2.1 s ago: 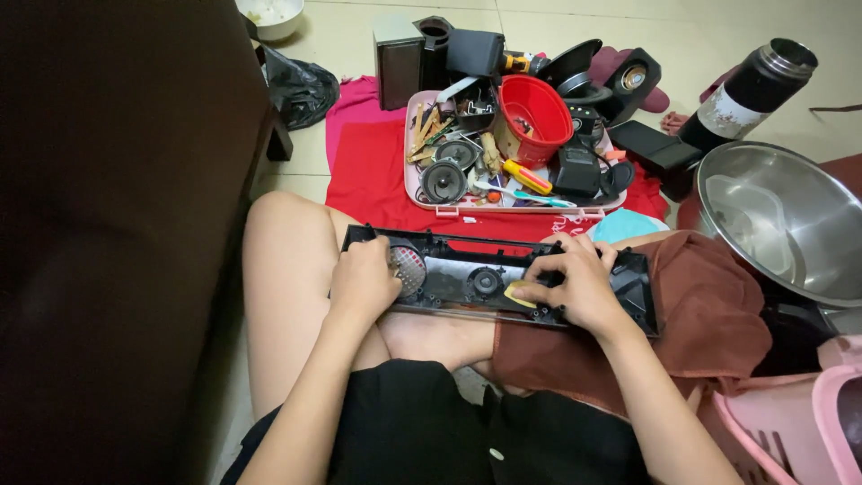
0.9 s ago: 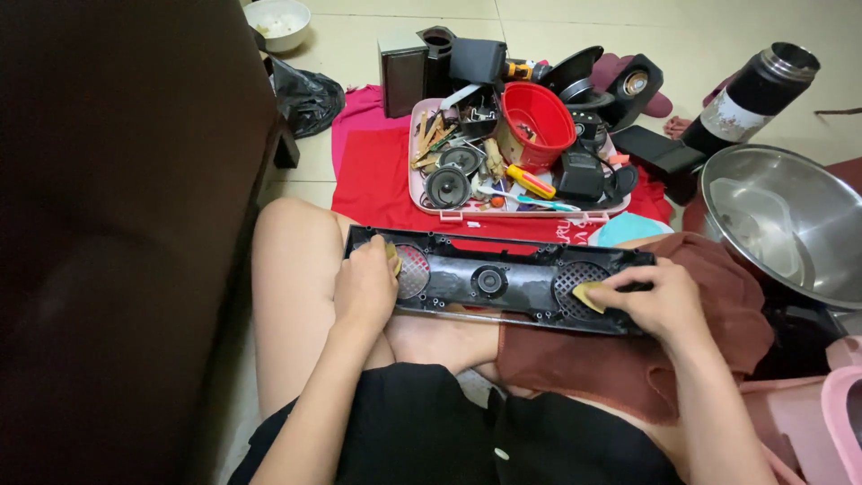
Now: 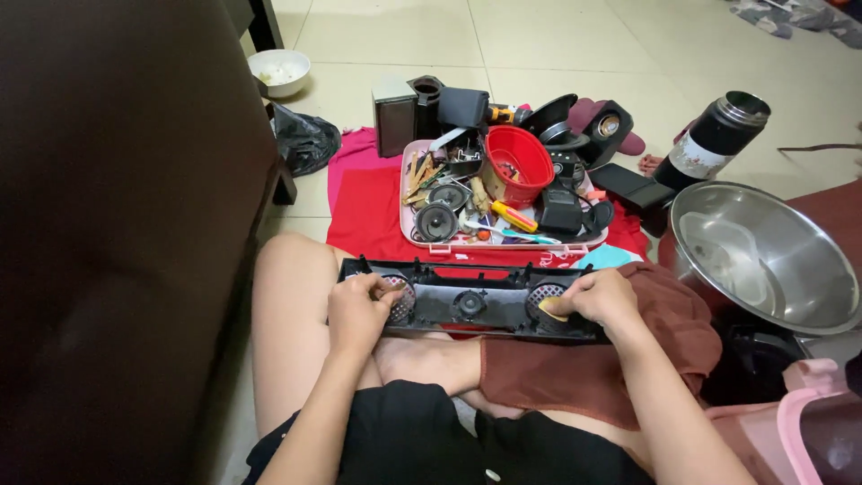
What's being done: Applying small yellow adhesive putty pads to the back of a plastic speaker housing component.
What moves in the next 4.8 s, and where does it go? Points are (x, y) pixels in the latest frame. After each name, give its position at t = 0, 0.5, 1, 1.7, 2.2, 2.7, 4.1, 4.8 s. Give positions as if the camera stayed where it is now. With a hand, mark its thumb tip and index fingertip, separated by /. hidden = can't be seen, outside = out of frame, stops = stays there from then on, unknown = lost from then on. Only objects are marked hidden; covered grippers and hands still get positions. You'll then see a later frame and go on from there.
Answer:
small yellow putty pad: (552, 309) (551, 308) (553, 310) (552, 305) (554, 301) (557, 299) (570, 293) (551, 312)
left hand: (400, 300)/(389, 297) (389, 296)/(382, 299) (380, 281)/(381, 285) (393, 297)/(388, 298) (394, 289)/(388, 290) (391, 283)/(384, 287) (395, 284)/(391, 281) (383, 296)/(381, 294)
right hand: (552, 310)/(561, 301) (550, 309)/(561, 299) (549, 309)/(562, 301) (549, 305)/(562, 299) (552, 302)/(569, 294) (550, 303)/(565, 296) (568, 298)/(582, 284) (557, 317)/(563, 299)

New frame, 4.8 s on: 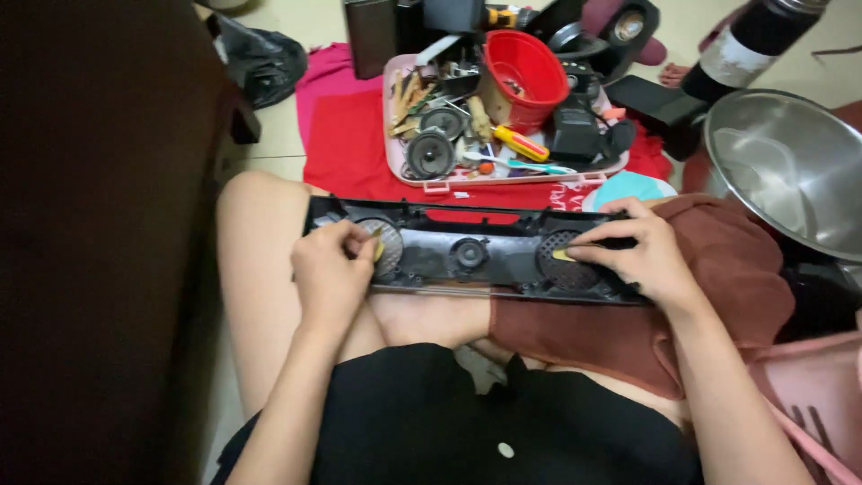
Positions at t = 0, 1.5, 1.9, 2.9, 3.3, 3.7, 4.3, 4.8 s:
small yellow putty pad: (376, 247) (381, 246) (390, 260) (384, 251) (383, 251) (376, 244) (391, 254) (377, 243)
left hand: (371, 248)/(368, 247) (375, 249)/(367, 253) (388, 257)/(378, 256) (378, 249)/(372, 248) (380, 251)/(371, 249) (368, 246)/(364, 250) (383, 261)/(376, 253) (370, 246)/(367, 246)

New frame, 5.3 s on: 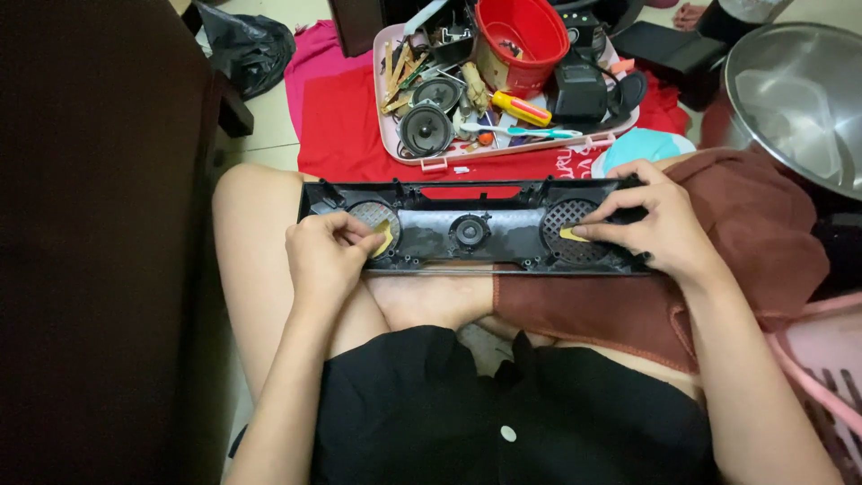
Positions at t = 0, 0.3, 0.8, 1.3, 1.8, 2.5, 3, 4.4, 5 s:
small yellow putty pad: (382, 240) (377, 231) (392, 243) (368, 224) (368, 226) (368, 229) (372, 228) (379, 232) (369, 223)
left hand: (375, 241)/(368, 241) (368, 235)/(363, 237) (388, 246)/(378, 242) (363, 229)/(356, 228) (378, 240)/(372, 231) (366, 235)/(358, 234) (365, 236)/(362, 232) (369, 240)/(365, 233) (364, 236)/(357, 229)
right hand: (585, 237)/(589, 221) (588, 232)/(594, 216) (589, 229)/(593, 211) (582, 224)/(586, 206) (577, 218)/(583, 198) (582, 222)/(587, 203) (578, 232)/(583, 213) (578, 224)/(583, 203) (580, 225)/(587, 205)

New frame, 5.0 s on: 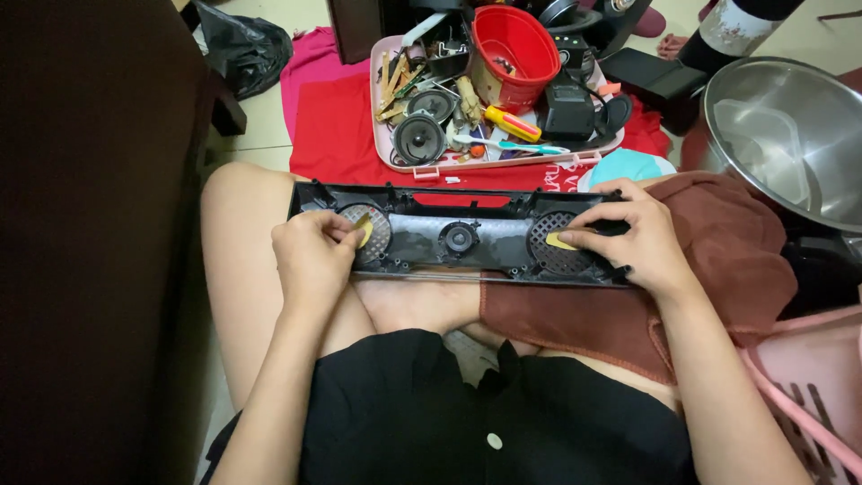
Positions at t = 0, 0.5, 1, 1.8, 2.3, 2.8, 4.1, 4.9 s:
small yellow putty pad: (560, 241) (556, 248) (556, 242) (558, 246) (555, 256) (564, 212) stops
small yellow putty pad: (362, 230) (377, 240) (360, 229) (377, 247) (373, 247) (369, 252) (407, 217) (396, 210)
left hand: (357, 242)/(351, 235) (364, 254)/(365, 245) (355, 240)/(348, 235) (367, 256)/(364, 246) (363, 257)/(357, 247) (361, 257)/(351, 257) (398, 225)/(390, 225) (393, 214)/(381, 214)
right hand: (564, 241)/(572, 223) (562, 246)/(566, 227) (561, 242)/(569, 224) (564, 247)/(569, 228) (561, 254)/(566, 235) (568, 216)/(577, 205) (553, 219)/(556, 194) (549, 218)/(562, 201)

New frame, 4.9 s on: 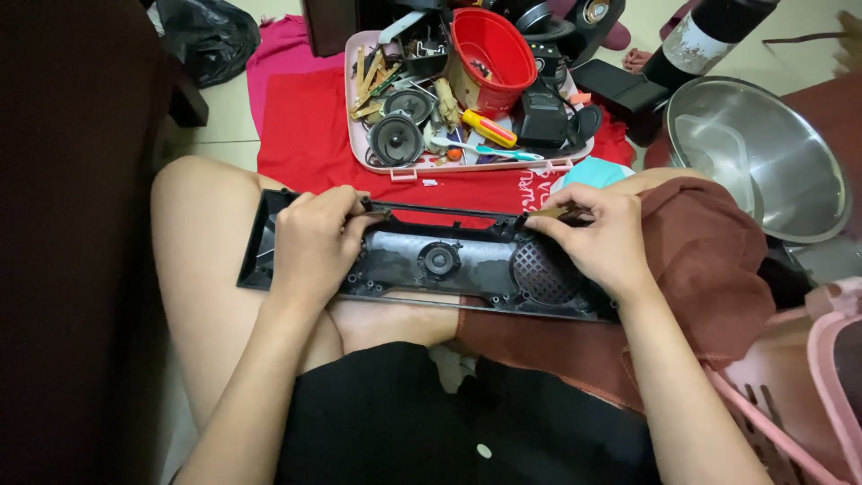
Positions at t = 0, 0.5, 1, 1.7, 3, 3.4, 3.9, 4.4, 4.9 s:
left hand: (372, 220)/(360, 220) (368, 221)/(362, 226) (385, 211)/(362, 219) (380, 204)/(363, 215) (390, 217)/(367, 219) (396, 207)/(372, 217) (393, 217)/(367, 222) stops

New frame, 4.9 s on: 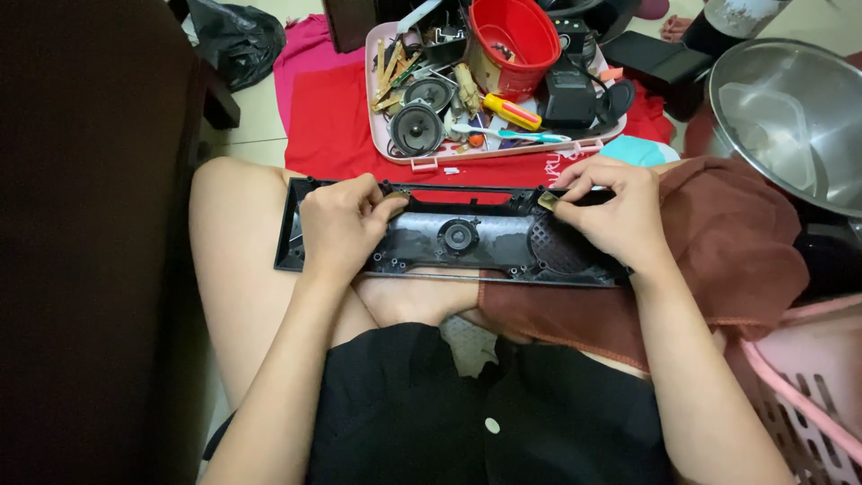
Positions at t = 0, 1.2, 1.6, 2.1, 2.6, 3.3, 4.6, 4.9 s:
small yellow putty pad: (548, 201) (559, 200) (551, 200) (565, 201) (550, 201) (554, 205) (559, 218) (560, 229)
small yellow putty pad: (397, 199) (394, 201) (401, 210) (395, 209) (394, 218) (394, 216) (387, 208) (386, 207)
right hand: (554, 207)/(559, 202) (568, 205)/(570, 204) (558, 204)/(563, 198) (561, 206)/(575, 210) (558, 207)/(566, 204) (561, 209)/(569, 207) (562, 219)/(578, 205) (561, 232)/(574, 220)

